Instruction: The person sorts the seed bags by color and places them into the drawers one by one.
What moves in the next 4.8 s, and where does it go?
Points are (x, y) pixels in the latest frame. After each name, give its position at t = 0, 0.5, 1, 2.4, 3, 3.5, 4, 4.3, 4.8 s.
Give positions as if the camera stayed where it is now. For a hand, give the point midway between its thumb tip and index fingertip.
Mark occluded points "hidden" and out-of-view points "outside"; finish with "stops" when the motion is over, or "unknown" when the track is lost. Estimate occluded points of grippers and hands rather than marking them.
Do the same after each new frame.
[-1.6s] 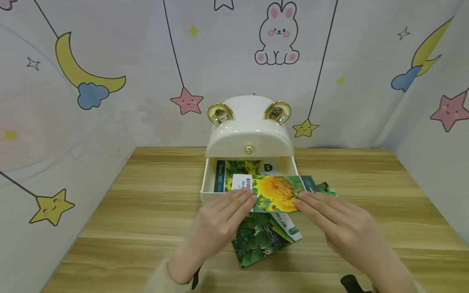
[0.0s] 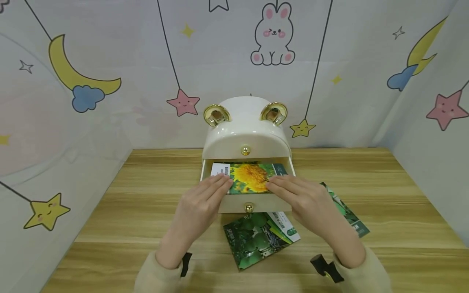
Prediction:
left hand: (224, 184) (218, 183) (218, 180) (228, 180) (219, 170) (209, 163) (199, 159) (192, 155) (190, 153)
right hand: (276, 187) (271, 185) (271, 181) (264, 181) (263, 187) (259, 197) (253, 207) (248, 213) (243, 216)

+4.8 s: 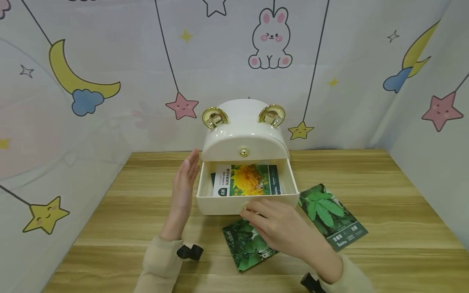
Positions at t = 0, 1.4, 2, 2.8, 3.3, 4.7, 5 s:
white rectangular drawer with gold knob: (247, 202) (247, 201) (247, 200) (247, 195) (247, 192) (246, 179) (246, 178)
left hand: (189, 155) (198, 154) stops
right hand: (242, 217) (243, 210) (245, 209) (245, 203) (244, 199) (242, 185) (242, 183)

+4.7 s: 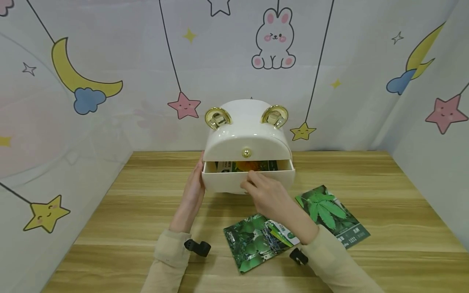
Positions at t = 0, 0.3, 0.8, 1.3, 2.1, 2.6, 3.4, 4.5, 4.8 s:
white rectangular drawer with gold knob: (248, 180) (248, 178) (248, 176) (248, 174) stops
right hand: (244, 186) (244, 183) (244, 180) (243, 178) (243, 175) (243, 174) (241, 177) (243, 191) (243, 191)

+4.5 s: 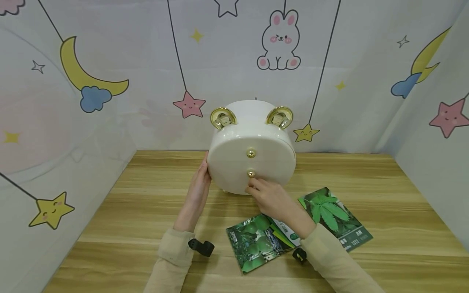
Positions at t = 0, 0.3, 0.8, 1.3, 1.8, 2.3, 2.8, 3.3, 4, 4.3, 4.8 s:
right hand: (247, 191) (246, 191) (246, 191) (244, 191) (242, 190) (243, 191) (243, 193) (244, 197) (245, 203) (245, 206) (244, 211)

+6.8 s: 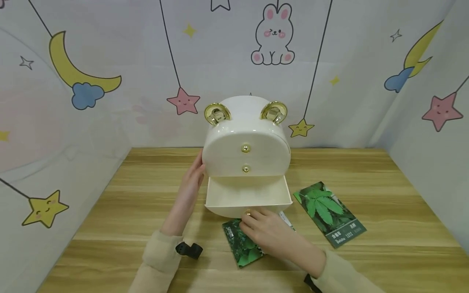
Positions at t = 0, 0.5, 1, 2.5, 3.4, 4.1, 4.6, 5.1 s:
green round-leaf seed packet: (252, 240) (252, 240) (252, 240) (257, 235) (256, 235) (257, 231) stops
left hand: (201, 156) (201, 169) (218, 188) (252, 250) (251, 250) (251, 252) (251, 254) (255, 265)
right hand: (241, 224) (246, 228) (253, 236) (267, 238) (267, 236) (269, 232) (271, 234) (275, 235)

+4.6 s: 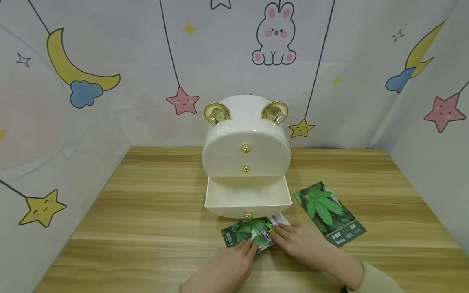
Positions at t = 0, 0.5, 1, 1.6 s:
green round-leaf seed packet: (257, 232) (259, 233) (263, 236) (266, 237)
left hand: (251, 255) (254, 266) (253, 259) (252, 263)
right hand: (271, 235) (274, 236) (278, 236) (283, 239)

